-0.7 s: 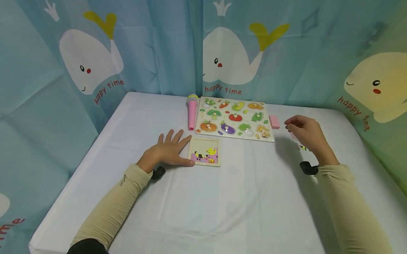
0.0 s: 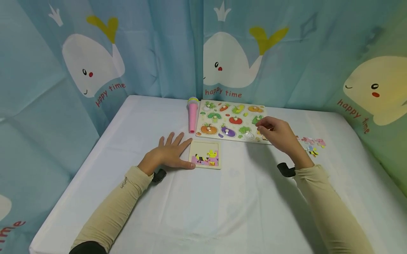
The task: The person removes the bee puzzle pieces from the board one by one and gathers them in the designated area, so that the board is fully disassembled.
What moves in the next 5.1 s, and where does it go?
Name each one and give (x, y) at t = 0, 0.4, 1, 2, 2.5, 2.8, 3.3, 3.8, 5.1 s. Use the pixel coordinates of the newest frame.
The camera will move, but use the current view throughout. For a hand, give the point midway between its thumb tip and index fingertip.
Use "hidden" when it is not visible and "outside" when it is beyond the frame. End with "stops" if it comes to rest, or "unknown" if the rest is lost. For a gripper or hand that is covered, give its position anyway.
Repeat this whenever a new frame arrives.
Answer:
yellow bee face puzzle piece: (213, 155) (213, 155) (213, 155) (211, 153) (211, 152) (212, 152) (214, 151) (227, 145) (259, 132)
right hand: (265, 127) (251, 131) (227, 143) (219, 155) (219, 153) (220, 150) (224, 148) (237, 142) (269, 128)

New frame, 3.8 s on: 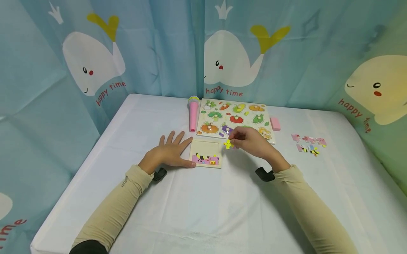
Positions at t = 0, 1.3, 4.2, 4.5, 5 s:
yellow bee face puzzle piece: (228, 145) (260, 131) (327, 150) stops
right hand: (238, 141) (270, 127) (338, 148) stops

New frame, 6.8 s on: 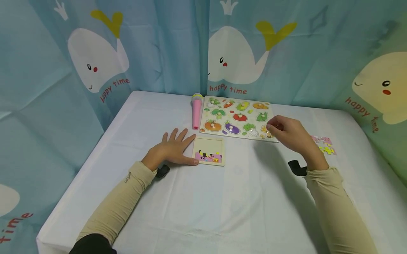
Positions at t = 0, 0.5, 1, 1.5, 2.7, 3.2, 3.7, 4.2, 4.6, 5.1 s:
pink corner puzzle piece with bee tail: (199, 156) (199, 156) (199, 156) (199, 156) (198, 156) (199, 155) (203, 151) (215, 145) (227, 142) (241, 139)
right hand: (274, 127) (238, 136) (214, 146) (210, 150) (207, 150) (208, 150) (213, 146) (225, 140) (237, 136) (251, 133)

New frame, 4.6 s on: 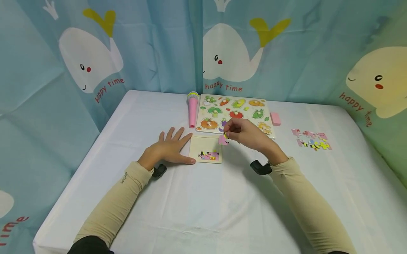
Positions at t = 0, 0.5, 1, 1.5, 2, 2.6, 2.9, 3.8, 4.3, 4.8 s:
pink corner puzzle piece with bee tail: (223, 140) (238, 136) (258, 132) (274, 134) (284, 137) (293, 142) (296, 145) (303, 147) (303, 149) (302, 151)
right hand: (233, 133) (247, 131) (269, 127) (285, 128) (294, 130) (302, 136) (306, 139) (312, 142) (312, 144) (311, 146)

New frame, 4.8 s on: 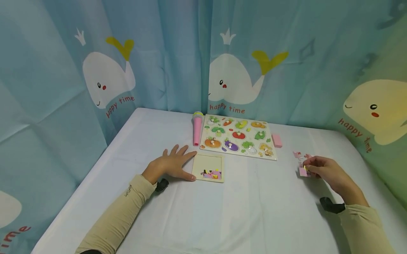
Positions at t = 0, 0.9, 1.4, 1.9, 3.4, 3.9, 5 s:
pink corner puzzle piece with bee tail: (303, 171) (309, 177) stops
right hand: (312, 167) (318, 172) (318, 173) (293, 156) (219, 168) (218, 174) (220, 173)

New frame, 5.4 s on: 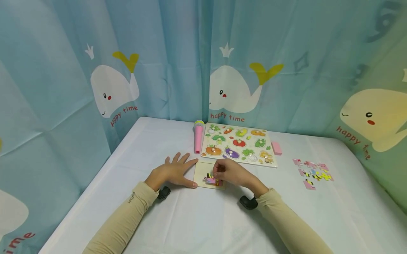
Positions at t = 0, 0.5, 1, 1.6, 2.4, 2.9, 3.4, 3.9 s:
pink edge puzzle piece with bee stripes: (211, 179) (214, 177) (220, 174) (230, 170) (246, 168) (263, 162) (284, 156) (299, 158)
right hand: (222, 175) (226, 173) (232, 170) (241, 167) (255, 163) (271, 157) (294, 152) (307, 153)

